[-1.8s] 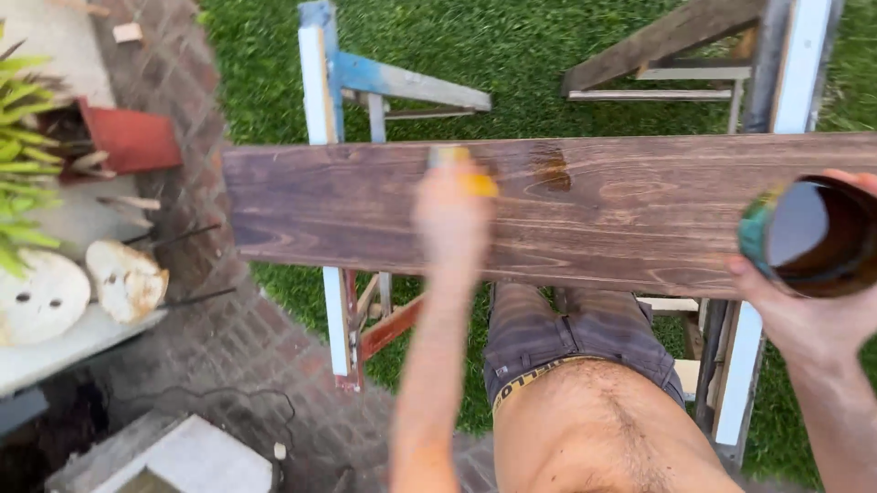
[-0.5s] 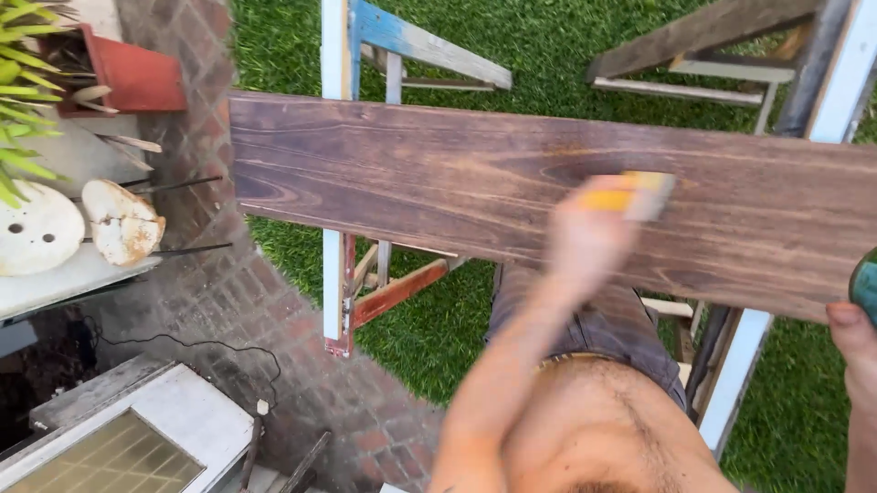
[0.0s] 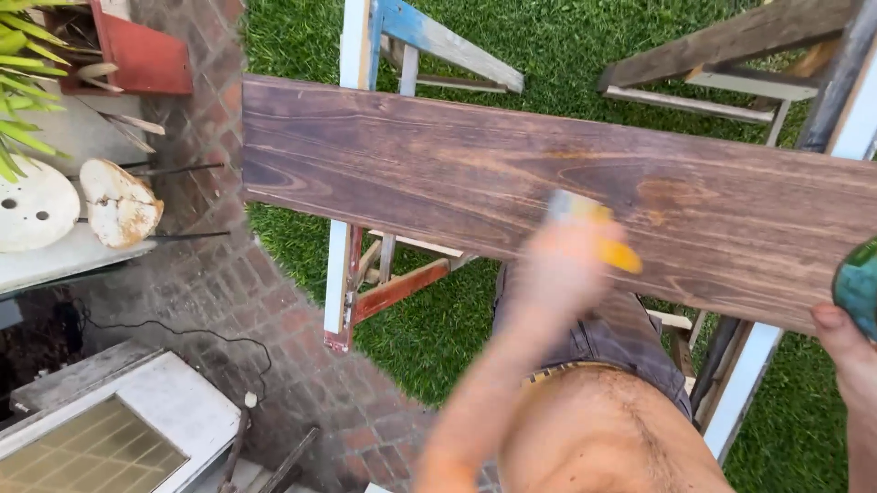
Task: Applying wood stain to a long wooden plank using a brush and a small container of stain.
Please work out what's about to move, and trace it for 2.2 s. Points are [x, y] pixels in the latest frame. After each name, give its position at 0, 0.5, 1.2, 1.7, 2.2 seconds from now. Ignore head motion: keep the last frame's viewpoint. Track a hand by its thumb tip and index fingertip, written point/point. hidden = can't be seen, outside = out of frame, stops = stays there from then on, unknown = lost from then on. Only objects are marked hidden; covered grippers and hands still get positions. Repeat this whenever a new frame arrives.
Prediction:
yellow-handled paintbrush: [592, 225] [369, 223] [467, 262] [579, 322] [308, 250]
small green tin can of stain: [859, 288] [836, 271] [786, 325] [764, 412] [706, 429]
left hand: [601, 256]/[614, 252] [374, 229]/[371, 223] [462, 270]/[457, 261] [587, 332]/[592, 330] [319, 255]/[320, 250]
right hand: [814, 302]/[835, 280] [801, 292]/[826, 241] [750, 347]/[773, 314] [731, 413]/[759, 400] [667, 430]/[714, 420]

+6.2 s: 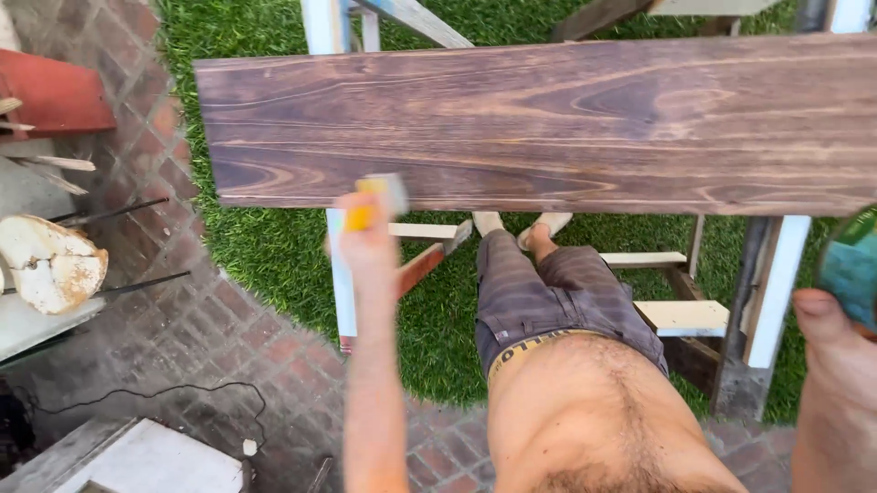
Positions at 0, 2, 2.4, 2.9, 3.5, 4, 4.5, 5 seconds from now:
yellow-handled paintbrush: [373, 199] [126, 103] [350, 38] outside [758, 235] [806, 371] outside outside
small green tin can of stain: [852, 270] [753, 220] [733, 99] outside [853, 281] outside outside outside
left hand: [375, 205]/[376, 206] [113, 90]/[124, 99] outside/[307, 33] outside [705, 167]/[726, 207] [766, 324]/[777, 347] outside outside
right hand: [806, 294]/[852, 262] [724, 254]/[739, 215] [649, 134]/[778, 35] [827, 162]/outside [774, 282]/outside [833, 422]/outside outside outside

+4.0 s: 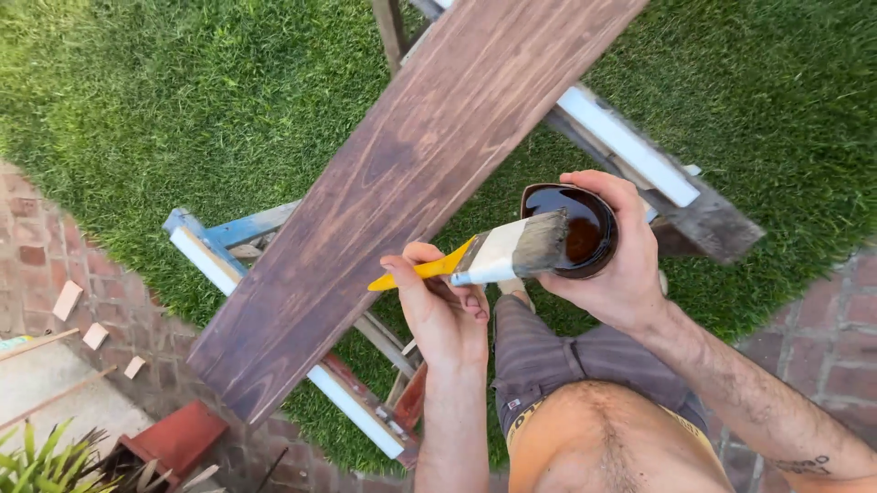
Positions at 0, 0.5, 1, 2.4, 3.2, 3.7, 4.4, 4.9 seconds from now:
yellow-handled paintbrush: [469, 257] [847, 235] outside outside outside [401, 41] outside outside
small green tin can of stain: [571, 231] outside outside outside outside outside outside outside
left hand: [383, 269]/[441, 261] [781, 271]/[780, 244] outside outside outside [390, 32]/[411, 40] outside outside
right hand: [545, 260]/[584, 176] outside outside outside outside outside outside outside

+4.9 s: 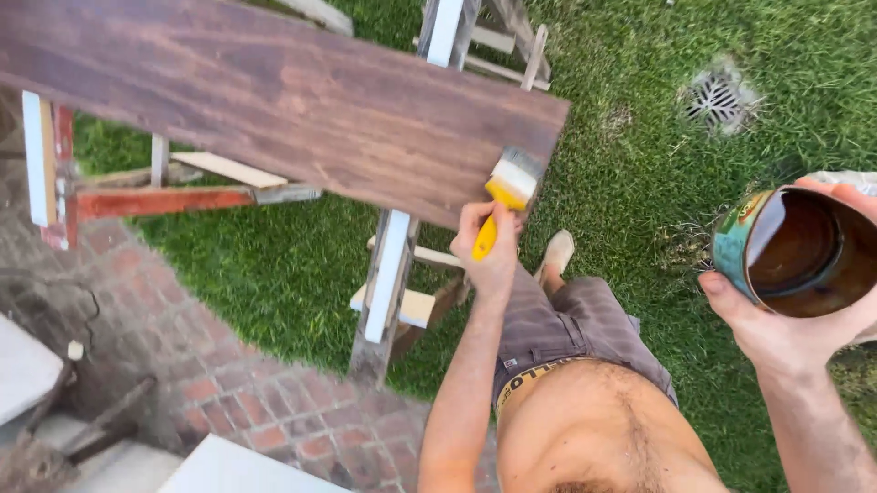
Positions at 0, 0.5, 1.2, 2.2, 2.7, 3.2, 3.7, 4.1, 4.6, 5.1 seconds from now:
yellow-handled paintbrush: [503, 199] [497, 225] [498, 256] [529, 308] [441, 287] [492, 242] [557, 208] [589, 198] [526, 121] [447, 76]
small green tin can of stain: [798, 252] [831, 328] [786, 323] [742, 263] [748, 284] [789, 279] [799, 243] [825, 215] [828, 192] [829, 173]
left hand: [501, 210]/[500, 216] [498, 236]/[496, 239] [520, 273]/[512, 269] [530, 323]/[524, 313] [449, 294]/[441, 286] [520, 254]/[511, 242] [564, 236]/[569, 224] [582, 214]/[593, 200] [553, 151]/[557, 128] [445, 59]/[447, 68]
right hand: [713, 280]/[838, 198] [746, 348]/[856, 277] [716, 344]/[813, 274] [689, 293]/[748, 209] [692, 312]/[755, 231] [722, 307]/[813, 222] [724, 281]/[829, 190] [744, 245]/[851, 151] [741, 224]/[868, 127] [740, 210]/[876, 116]

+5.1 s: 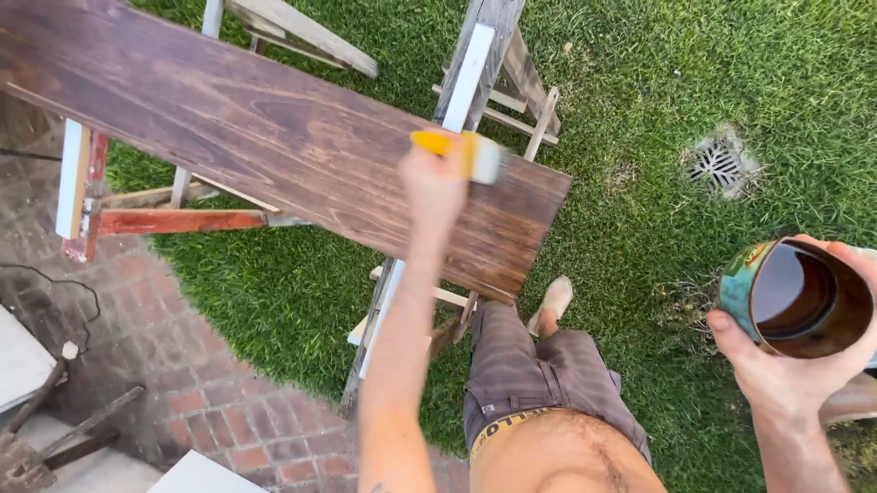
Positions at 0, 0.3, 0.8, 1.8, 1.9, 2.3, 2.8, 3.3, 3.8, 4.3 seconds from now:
yellow-handled paintbrush: [462, 153] [465, 157] [487, 280] [421, 296] [392, 284] [426, 240] [433, 269] [247, 201] [506, 264] [296, 151]
small green tin can of stain: [798, 297] [785, 294] [663, 281] [568, 288] [567, 288] [581, 278] [579, 264] [569, 246] [576, 247] [596, 233]
left hand: [461, 139]/[462, 146] [475, 175]/[479, 171] [484, 261]/[485, 268] [406, 292]/[402, 292] [370, 280]/[374, 282] [411, 229]/[413, 227] [446, 288]/[444, 289] [259, 197]/[262, 198] [501, 278]/[509, 273] [308, 161]/[313, 156]
right hand: [719, 317]/[839, 254] [707, 314]/[830, 253] [610, 300]/[692, 241] [517, 303]/[600, 245] [517, 303]/[600, 245] [534, 293]/[607, 242] [541, 280]/[590, 225] [551, 276]/[597, 230] [552, 270]/[594, 220] [568, 262]/[619, 216]

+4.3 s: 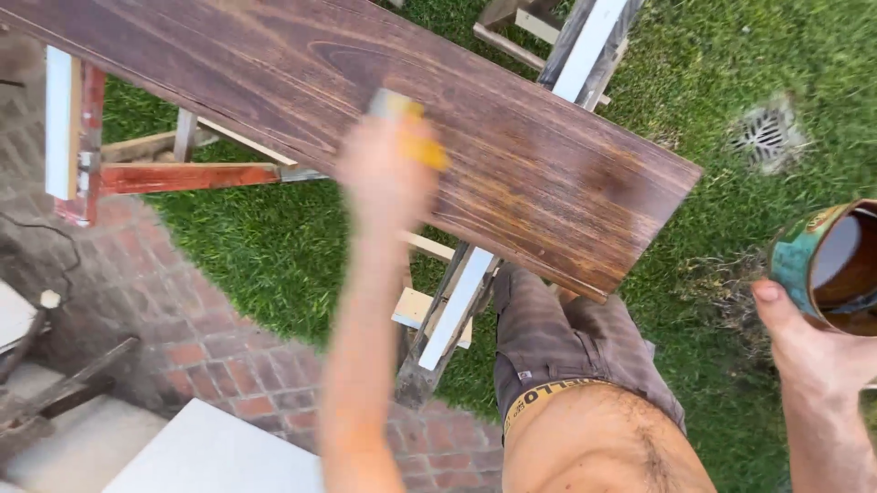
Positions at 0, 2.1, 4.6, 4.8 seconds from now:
yellow-handled paintbrush: [410, 123] [445, 45] [547, 307] [355, 238]
small green tin can of stain: [829, 267] [866, 254] hidden [799, 368]
left hand: [425, 138]/[429, 131] [450, 44]/[453, 54] [551, 323]/[551, 306] [381, 238]/[376, 236]
right hand: [764, 290]/outside [852, 267]/[840, 266] unknown

